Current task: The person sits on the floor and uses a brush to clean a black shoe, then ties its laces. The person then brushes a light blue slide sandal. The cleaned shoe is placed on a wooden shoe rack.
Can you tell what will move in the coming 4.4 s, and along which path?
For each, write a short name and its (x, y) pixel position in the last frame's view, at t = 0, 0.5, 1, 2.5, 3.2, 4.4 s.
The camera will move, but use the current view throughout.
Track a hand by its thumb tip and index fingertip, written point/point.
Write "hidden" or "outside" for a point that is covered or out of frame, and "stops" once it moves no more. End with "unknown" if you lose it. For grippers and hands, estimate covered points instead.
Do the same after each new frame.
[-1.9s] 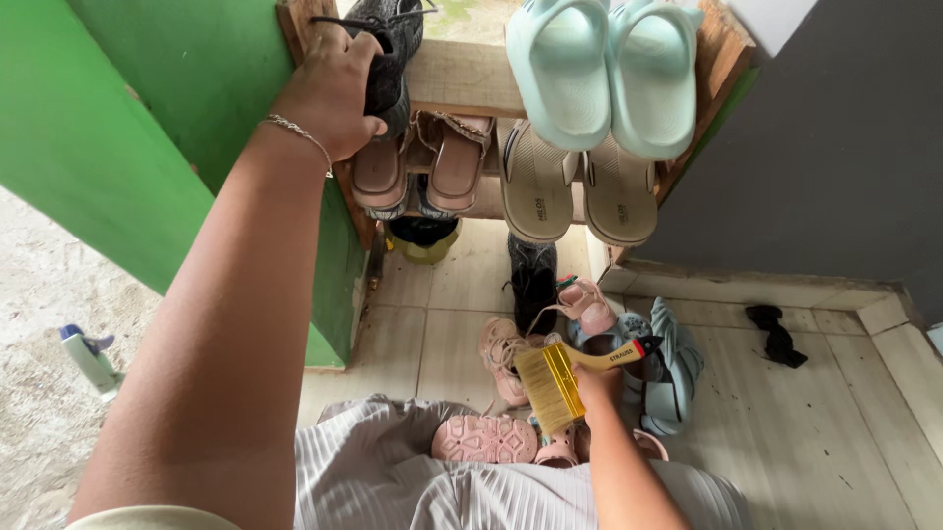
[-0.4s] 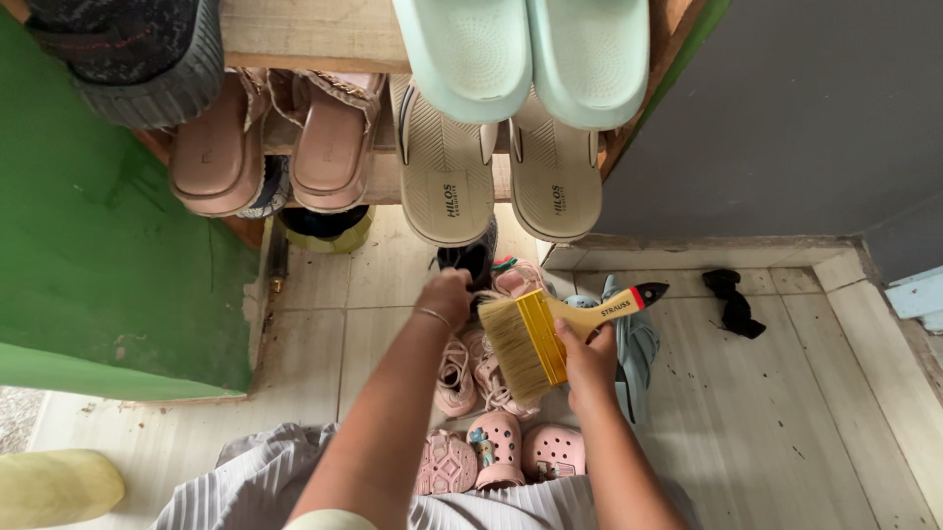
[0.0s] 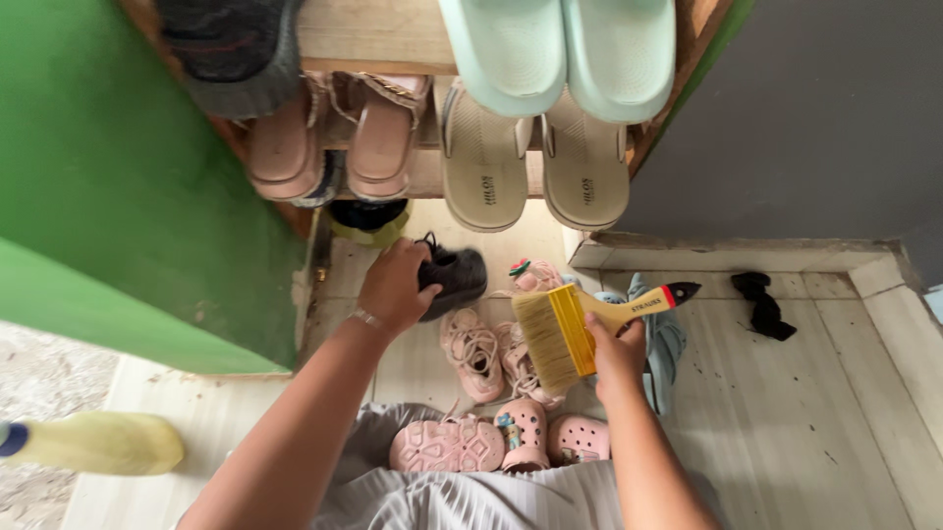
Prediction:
wide yellow paintbrush: (585, 324) (580, 350) (612, 349) (494, 399) (537, 356) (593, 350)
black lace-up sneaker: (449, 277) (380, 407) (447, 417) (432, 442) (456, 427) (472, 424)
left hand: (437, 288)/(425, 261) (364, 445)/(346, 435) (415, 513)/(397, 487) (403, 500)/(411, 470) (406, 502)/(412, 464) (412, 501)/(421, 498)
right hand: (590, 315)/(608, 310) (582, 341)/(594, 332) (619, 344)/(628, 329) (497, 392)/(520, 350) (538, 364)/(558, 348) (593, 344)/(623, 321)

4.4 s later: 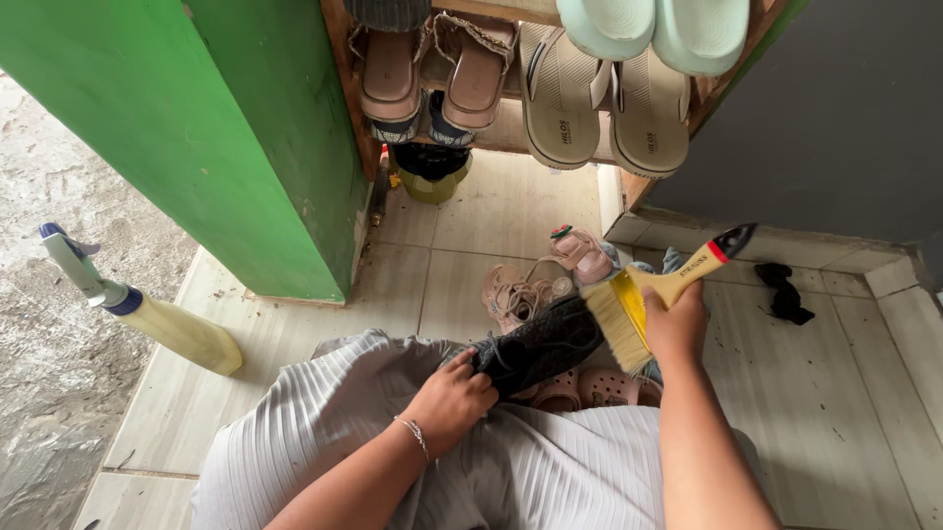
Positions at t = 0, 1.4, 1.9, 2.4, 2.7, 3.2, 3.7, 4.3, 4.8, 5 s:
wide yellow paintbrush: (644, 299) (572, 331) (567, 325) (588, 325) (618, 308) (589, 318) (580, 314) (600, 289) (605, 287) (637, 282)
black lace-up sneaker: (533, 347) (503, 366) (502, 371) (510, 364) (532, 353) (513, 373) (508, 361) (519, 341) (527, 334) (527, 330)
left hand: (477, 406)/(484, 405) (474, 417)/(477, 387) (474, 415)/(477, 385) (481, 406)/(475, 379) (509, 364)/(495, 358) (504, 336)/(501, 338) (494, 329)/(492, 333) (492, 329)/(489, 336) (498, 334)/(495, 338) (481, 381)/(477, 348)
right hand: (646, 292)/(675, 275) (577, 322)/(595, 287) (567, 322)/(579, 301) (591, 316)/(604, 297) (612, 302)/(633, 285) (603, 301)/(611, 283) (588, 302)/(602, 285) (601, 286)/(620, 274) (606, 283)/(629, 274) (639, 276)/(664, 271)

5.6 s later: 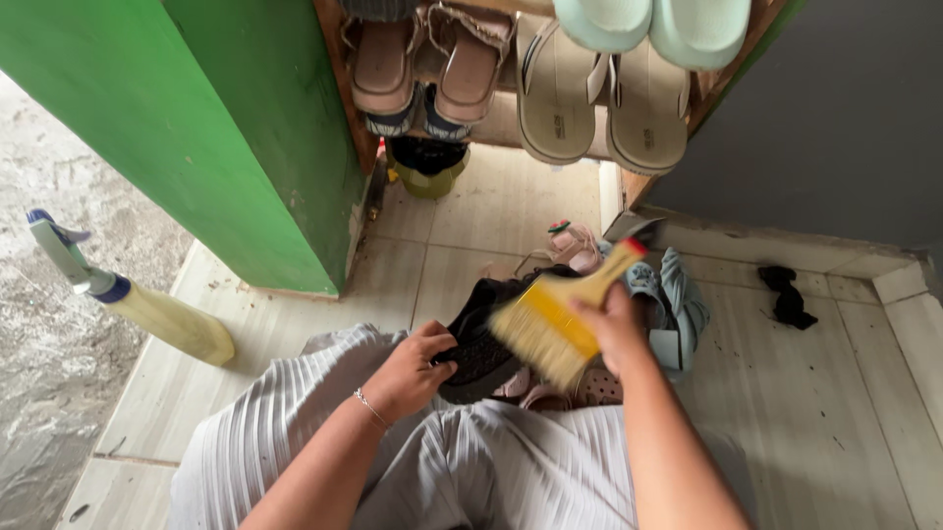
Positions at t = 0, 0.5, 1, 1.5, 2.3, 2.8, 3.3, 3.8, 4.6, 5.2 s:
wide yellow paintbrush: (563, 311) (613, 288) (649, 278) (645, 282) (443, 268) (463, 265) (497, 266) (508, 268) (530, 283) (484, 309)
black lace-up sneaker: (483, 336) (509, 332) (501, 277) (401, 270) (355, 289) (372, 287) (395, 287) (398, 284) (442, 338) (420, 310)
left hand: (452, 367)/(459, 348) (473, 355)/(474, 338) (482, 273)/(490, 281) (347, 282)/(372, 273) (343, 287)/(366, 299) (357, 280)/(376, 298) (353, 275)/(372, 291) (357, 271)/(367, 294) (430, 366)/(433, 338) (407, 308)/(408, 301)
right hand: (570, 303)/(586, 277) (629, 277)/(651, 265) (660, 283)/(698, 273) (655, 285)/(686, 277) (448, 267)/(471, 251) (467, 265)/(491, 249) (494, 262)/(524, 247) (503, 265)/(531, 256) (536, 282)/(548, 245) (489, 306)/(502, 281)

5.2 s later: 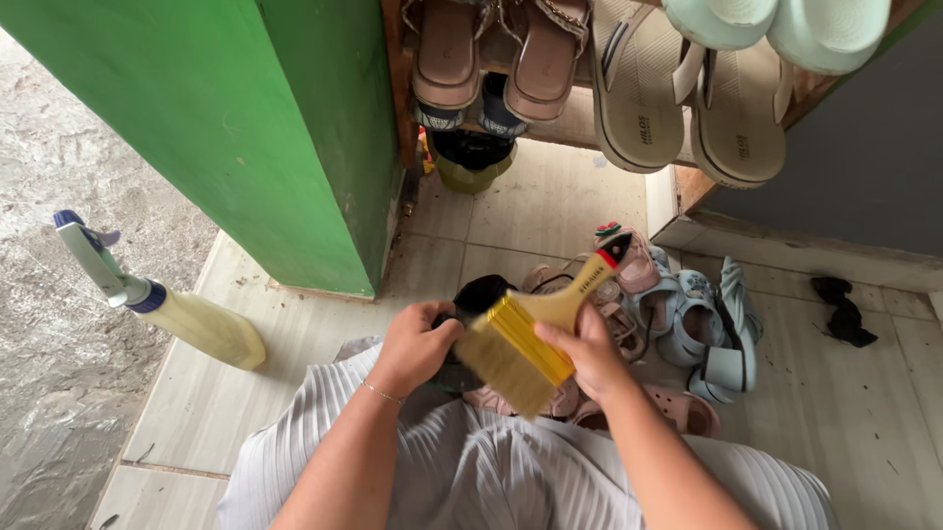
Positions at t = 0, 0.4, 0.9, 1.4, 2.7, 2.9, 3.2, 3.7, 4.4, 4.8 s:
wide yellow paintbrush: (535, 327) (565, 311) (757, 290) (736, 377) (730, 305) (722, 319) (725, 293) (728, 286) (736, 341) (725, 288)
black lace-up sneaker: (469, 327) (465, 345) (568, 316) (591, 310) (569, 330) (561, 332) (566, 330) (573, 328) (544, 314) (544, 325)
left hand: (456, 325)/(454, 316) (449, 325)/(448, 321) (576, 425)/(538, 410) (549, 437)/(547, 432) (589, 379)/(573, 343) (586, 364)/(571, 321) (562, 358)/(557, 332) (571, 367)/(569, 341) (509, 365)/(517, 346) (499, 364)/(514, 351)
right hand: (542, 325)/(554, 297) (558, 304)/(575, 283) (714, 271)/(758, 236) (614, 331)/(633, 296) (667, 293)/(696, 280) (650, 305)/(669, 281) (672, 287)/(697, 274) (666, 282)/(691, 272) (655, 328)/(663, 295) (684, 279)/(714, 268)

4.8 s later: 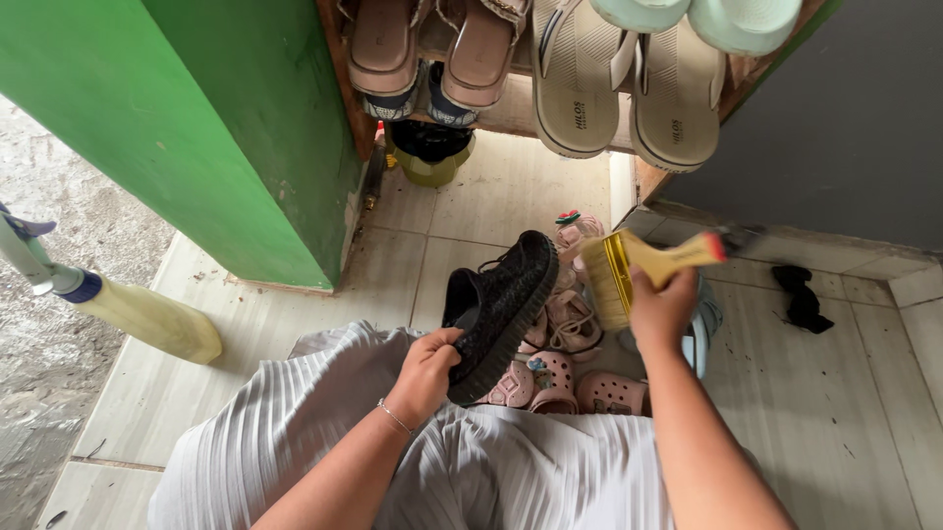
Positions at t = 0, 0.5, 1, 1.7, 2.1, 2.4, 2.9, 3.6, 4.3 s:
wide yellow paintbrush: (634, 268) (611, 280) (632, 330) (669, 299) stops
black lace-up sneaker: (500, 315) (504, 319) (517, 327) (535, 326) (544, 330) (544, 326) (539, 325) (568, 309) (570, 305)
left hand: (454, 355)/(470, 341) (473, 377)/(484, 360) (489, 365)/(484, 328) (499, 342)/(504, 317) (519, 346)/(514, 320) (500, 281)/(483, 268) (503, 264)/(513, 258) (457, 244)/(471, 237) (448, 215)/(464, 210)
right hand: (636, 267)/(664, 255) (616, 276)/(639, 259) (625, 307)/(630, 291) (555, 331)/(577, 311) (560, 329)/(582, 309) (555, 303)/(571, 266) (595, 282)/(591, 290) (675, 284)/(655, 283) (781, 257)/(754, 259)

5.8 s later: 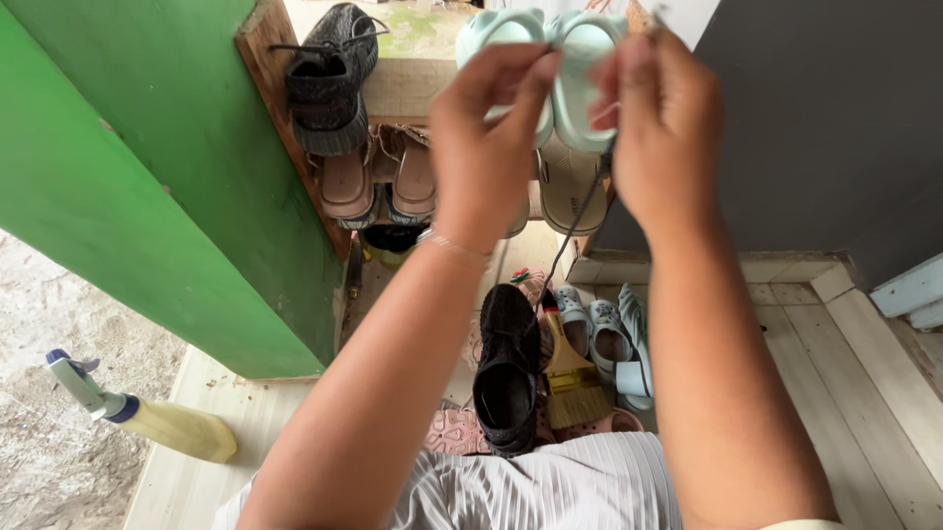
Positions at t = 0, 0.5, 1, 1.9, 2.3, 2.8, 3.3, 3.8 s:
left hand: (550, 66)/(549, 57) (427, 345)/(406, 323) (488, 370)/(477, 360) (488, 372)/(483, 359) (488, 372)/(484, 359) (482, 362)/(486, 356) (475, 357)/(474, 357) (273, 290)/(280, 298)
right hand: (644, 49)/(612, 82) (580, 311)/(567, 293) (505, 351)/(506, 350) (500, 356)/(498, 354) (496, 352)/(497, 350) (502, 353)/(498, 351) (488, 382)/(503, 357) (517, 392)/(515, 384)

